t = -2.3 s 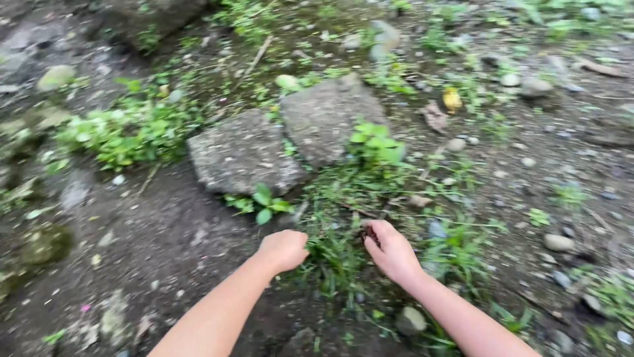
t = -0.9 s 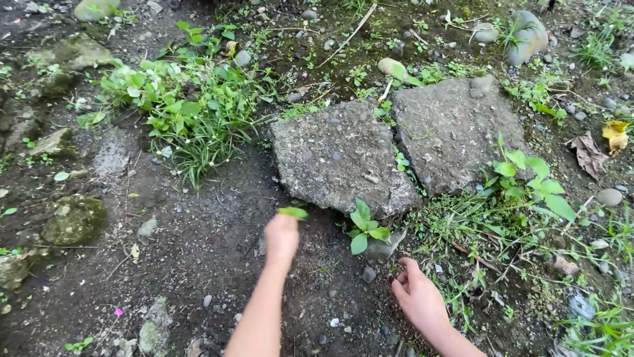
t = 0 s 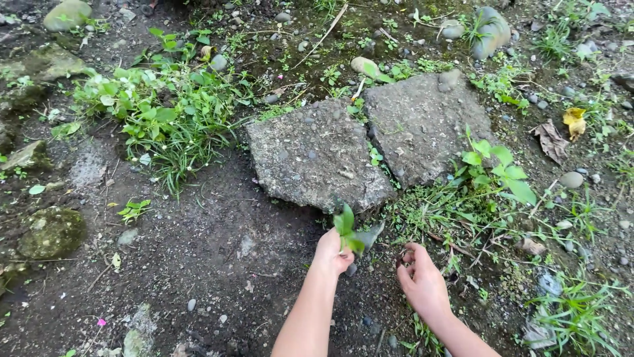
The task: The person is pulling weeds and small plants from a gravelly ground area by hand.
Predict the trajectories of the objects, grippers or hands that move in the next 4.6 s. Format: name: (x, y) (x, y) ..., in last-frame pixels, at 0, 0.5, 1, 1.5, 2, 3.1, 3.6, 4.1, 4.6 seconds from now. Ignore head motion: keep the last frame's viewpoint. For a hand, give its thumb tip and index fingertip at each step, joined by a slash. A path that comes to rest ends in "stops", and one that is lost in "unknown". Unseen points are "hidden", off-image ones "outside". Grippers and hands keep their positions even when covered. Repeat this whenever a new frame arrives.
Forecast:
small broad-leaved seedling: (349, 230) (232, 180) hidden hidden hidden hidden hidden hidden hidden
bunch of grassy and leafy weeds: (436, 218) (436, 218) (436, 218) (445, 235) (444, 248) (434, 262) (430, 272) (431, 277) (461, 261)
left hand: (342, 226)/(348, 229) (233, 196)/(231, 200) (347, 212)/(347, 205) (435, 254)/(437, 249) (424, 223)/(434, 228) (421, 228)/(429, 238) (428, 241)/(435, 246) (426, 244)/(431, 246) (443, 244)/(446, 247)
right hand: (401, 267)/(406, 247) (415, 267)/(418, 251) (432, 227)/(439, 203) (438, 243)/(440, 239) (451, 241)/(446, 240) (464, 245)/(458, 224) (445, 248)/(450, 232) (452, 246)/(452, 237) (473, 247)/(465, 254)

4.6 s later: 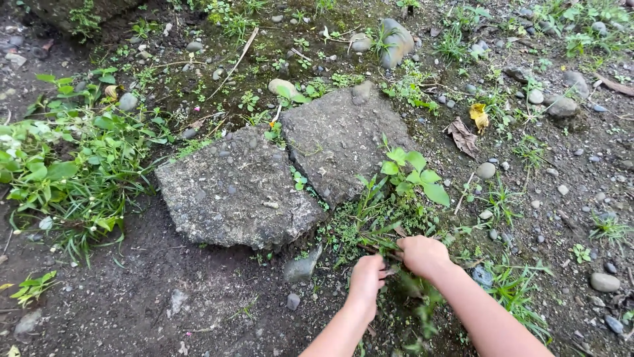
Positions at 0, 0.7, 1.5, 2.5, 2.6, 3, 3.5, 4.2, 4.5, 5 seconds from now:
bunch of grassy and leafy weeds: (398, 273) (377, 261) (324, 266) (390, 286) (392, 288) (368, 294) (329, 276) (341, 275) (346, 280) (370, 285)
tall broad-leaved weed: (414, 175) (414, 175) (414, 175) (414, 175) (414, 175) (414, 175) (414, 171) (411, 215) (386, 275) (387, 295)
left hand: (381, 258)/(386, 259) (362, 253)/(368, 256) (336, 213)/(333, 215) (368, 232)/(375, 235) (376, 234)/(375, 236) (365, 264)/(367, 265) (316, 239)/(330, 242) (335, 247)/(348, 252) (341, 255)/(351, 259) (365, 249)/(372, 258)
right hand: (412, 252)/(407, 261) (383, 279)/(371, 265) (368, 264)/(353, 246) (378, 244)/(378, 249) (379, 250)/(377, 252) (379, 279)/(365, 280) (403, 197)/(373, 183) (404, 225)/(401, 235) (384, 291)/(380, 307) (411, 223)/(420, 204)

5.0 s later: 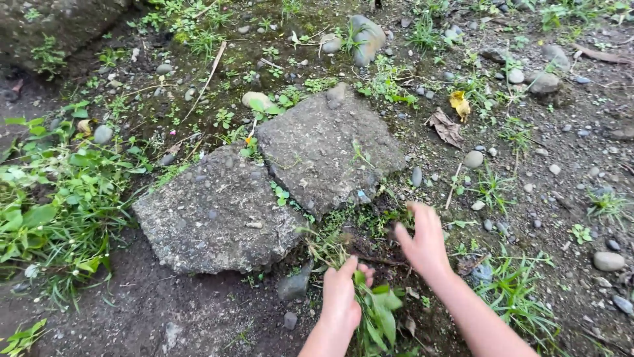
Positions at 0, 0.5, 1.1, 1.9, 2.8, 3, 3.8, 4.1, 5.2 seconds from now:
bunch of grassy and leafy weeds: (365, 296) (364, 302) (382, 301) (438, 329) (453, 344) (447, 348) outside outside outside
tall broad-leaved weed: (379, 309) (382, 323) (410, 327) outside outside outside outside outside outside
long-bladed grass tuft: (515, 297) (515, 297) (515, 297) (515, 299) (511, 312) (506, 330) outside outside outside
left hand: (356, 258)/(364, 267) (357, 267)/(367, 280) (379, 268)/(388, 283) (453, 301)/(455, 304) (481, 322)/(439, 299) (470, 322)/(438, 306) outside outside outside
right hand: (401, 226)/(408, 204) (421, 219)/(416, 219) (526, 273)/(531, 263) (518, 309)/(509, 330) (498, 327)/(502, 343) (494, 341)/(498, 340) outside outside outside

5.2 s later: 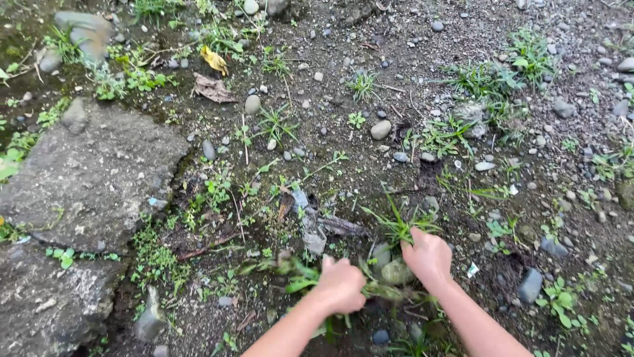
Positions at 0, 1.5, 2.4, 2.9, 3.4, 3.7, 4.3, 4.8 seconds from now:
bunch of grassy and leafy weeds: (325, 282) (394, 201) (545, 176) stops
tall broad-leaved weed: (302, 280) (391, 231) (582, 211) (582, 211) (582, 211) (582, 211) (582, 211) hidden
long-bladed grass tuft: (406, 228) (504, 90) (568, 160) stops
dark green grass clump: (480, 81) (480, 81) (480, 81) (480, 81) (480, 81) (485, 81) (498, 96) (490, 85)
left hand: (357, 300)/(353, 306) (412, 188)/(400, 193) (469, 175)/(457, 177) (466, 172)/(458, 173) (461, 158)/(434, 132) stops
right hand: (408, 243)/(413, 250) (506, 106)/(505, 105) (438, 138)/(457, 145) (492, 140)/(495, 152) (458, 115)/(441, 107) (453, 92)/(474, 78) (526, 97)/(527, 99) (457, 124)/(457, 104)

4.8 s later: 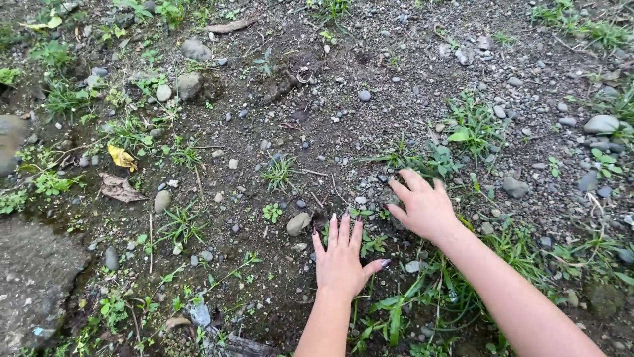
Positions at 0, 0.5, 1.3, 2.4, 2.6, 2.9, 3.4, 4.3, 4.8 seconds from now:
rough gray rock: (401, 210) (407, 248) (415, 249) stops
dark green grass clump: (421, 162) (421, 162) (422, 170) (413, 166) (417, 165) (448, 178) (432, 195) stops
grass clump with a round leaf: (474, 125) (474, 125) (474, 125) (474, 125) (474, 125) (474, 125) (474, 125) (478, 179) (495, 261)
right hand: (389, 206)/(391, 180) (392, 230)/(380, 217) (398, 165)/(418, 167) (385, 164)/(409, 161) (398, 153)/(411, 172) (455, 181)/(446, 181) (438, 136)/(452, 113) (498, 162)/(499, 187) (507, 273)/(534, 256)

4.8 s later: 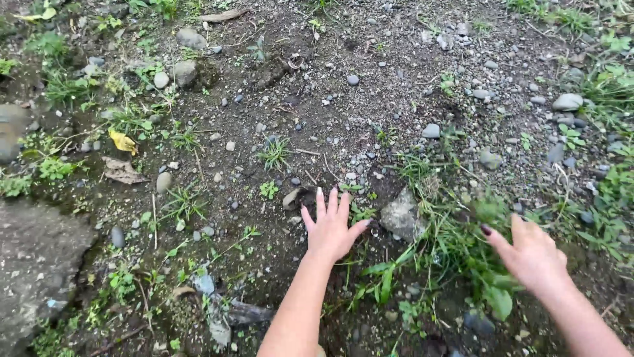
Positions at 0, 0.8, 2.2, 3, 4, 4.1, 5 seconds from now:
narrow-leaved weed stalk: (384, 278) (566, 270) hidden hidden hidden hidden hidden
small bright green leafy weed: (55, 169) (55, 169) (55, 169) (55, 169) (55, 169) (55, 169) (30, 151)
left hand: (369, 219)/(346, 192) (325, 244)/(325, 253) (292, 269)/(290, 262) (291, 278)/(307, 265) (98, 183)/(97, 194) (111, 185)/(110, 178) (40, 171)/(51, 176)
right hand: (487, 234)/(511, 218) (543, 291)/(568, 287) (360, 239)/(374, 247) (500, 183)/(518, 211) (251, 248)/(249, 234) (227, 248)/(225, 238) (161, 257)/(158, 250)

